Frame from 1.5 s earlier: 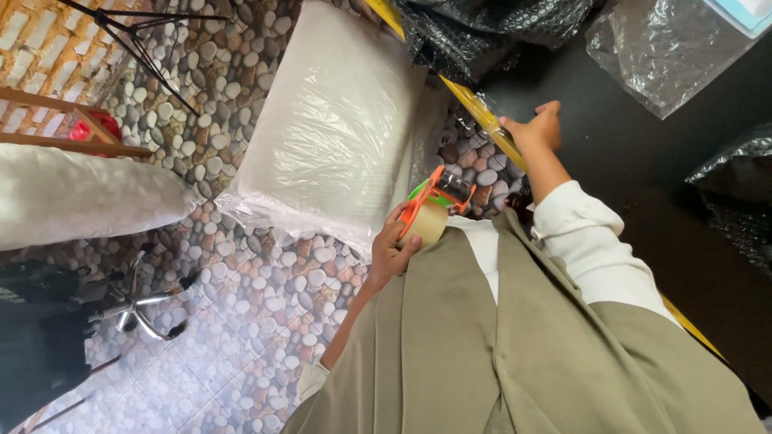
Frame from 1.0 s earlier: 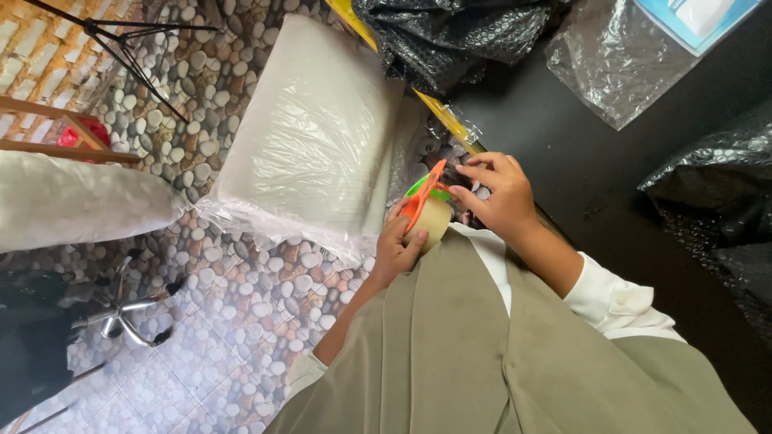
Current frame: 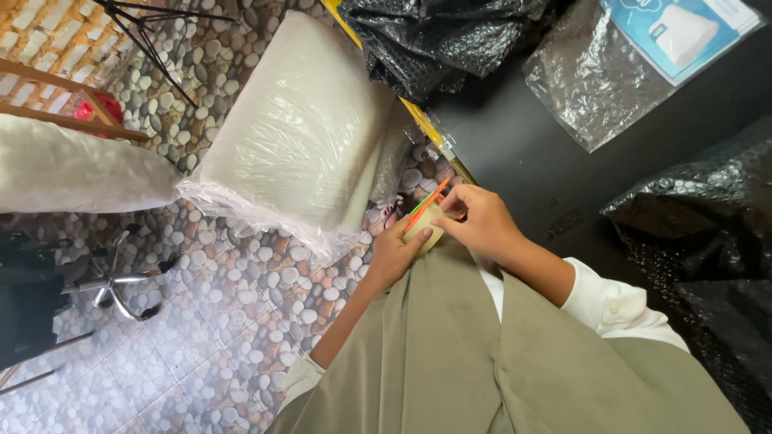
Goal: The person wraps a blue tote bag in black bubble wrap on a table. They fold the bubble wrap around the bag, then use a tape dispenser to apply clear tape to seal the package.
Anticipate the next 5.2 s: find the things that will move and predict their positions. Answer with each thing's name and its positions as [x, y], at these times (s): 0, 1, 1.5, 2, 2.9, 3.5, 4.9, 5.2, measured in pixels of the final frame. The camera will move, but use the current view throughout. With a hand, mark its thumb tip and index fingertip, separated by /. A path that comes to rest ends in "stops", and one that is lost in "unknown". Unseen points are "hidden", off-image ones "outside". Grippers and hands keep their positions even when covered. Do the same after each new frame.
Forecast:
orange and green tape dispenser: [427, 217] [426, 232] [424, 231] [409, 220] [425, 212] [433, 221] [436, 232] [419, 219]
clear tape strip: hidden [481, 196] [457, 207] [448, 161] [460, 157] stops
clear tape strip: hidden hidden hidden hidden hidden hidden [466, 219] [469, 192]
left hand: [434, 229]/[420, 237] [411, 252]/[405, 253] [409, 257]/[403, 257] [397, 251]/[392, 254] [414, 238]/[412, 238] [429, 235]/[422, 236] [427, 261]/[419, 254] [404, 245]/[401, 246]
right hand: [438, 215]/[447, 208] [491, 167]/[501, 166] [457, 190]/[464, 192] [459, 162]/[467, 159] [444, 189]/[448, 176] [452, 214]/[460, 212] [473, 222]/[477, 221] [477, 184]/[483, 181]

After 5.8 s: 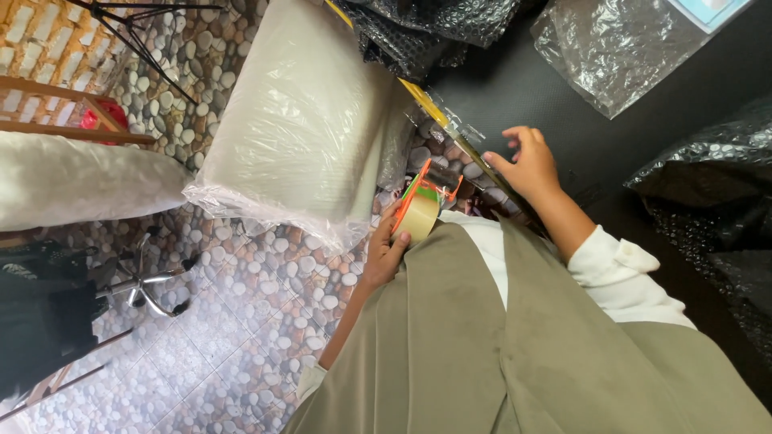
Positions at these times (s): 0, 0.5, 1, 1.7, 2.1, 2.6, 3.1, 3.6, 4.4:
orange and green tape dispenser: [422, 205] [439, 202] [454, 213] [461, 215] [447, 213] [420, 183] [427, 183] [477, 188] [480, 196]
clear tape strip: hidden hidden [479, 201] [502, 177] [481, 200] [496, 188] [503, 198] hidden hidden
left hand: [408, 234]/[407, 231] [437, 232]/[423, 233] [442, 228]/[436, 214] [452, 236]/[436, 237] [438, 241]/[423, 240] [400, 211]/[390, 213] [406, 201]/[395, 200] [461, 211]/[449, 207] [472, 213]/[454, 217]
right hand: [489, 157]/[508, 137] [468, 184]/[474, 185] [493, 190]/[498, 189] [517, 158]/[524, 160] [480, 195]/[481, 190] [502, 186]/[507, 179] [509, 191]/[546, 173] [512, 186]/[524, 171] [505, 201]/[509, 193]

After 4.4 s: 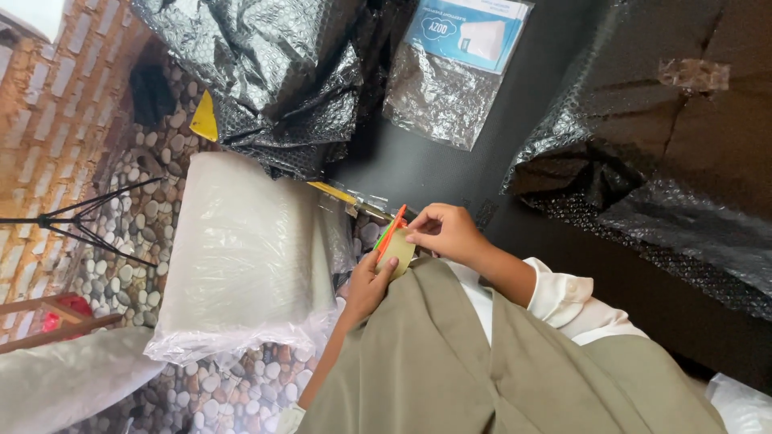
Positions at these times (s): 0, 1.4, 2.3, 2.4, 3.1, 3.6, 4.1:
orange and green tape dispenser: [394, 244] [378, 262] [336, 248] [337, 247] [332, 249] [363, 222] [409, 138]
clear tape strip: hidden [424, 206] [387, 212] [384, 211] [388, 233] [455, 244] [451, 252]
left hand: [397, 260]/[386, 269] [375, 292]/[366, 291] [319, 266]/[316, 273] [318, 265]/[315, 272] [310, 269]/[311, 271] [336, 234]/[335, 241] [413, 165]/[401, 161]
right hand: [411, 240]/[411, 231] [427, 179]/[437, 176] [394, 179]/[404, 178] [393, 179]/[403, 178] [385, 223]/[390, 223] [462, 234]/[472, 233] [448, 252]/[452, 246]

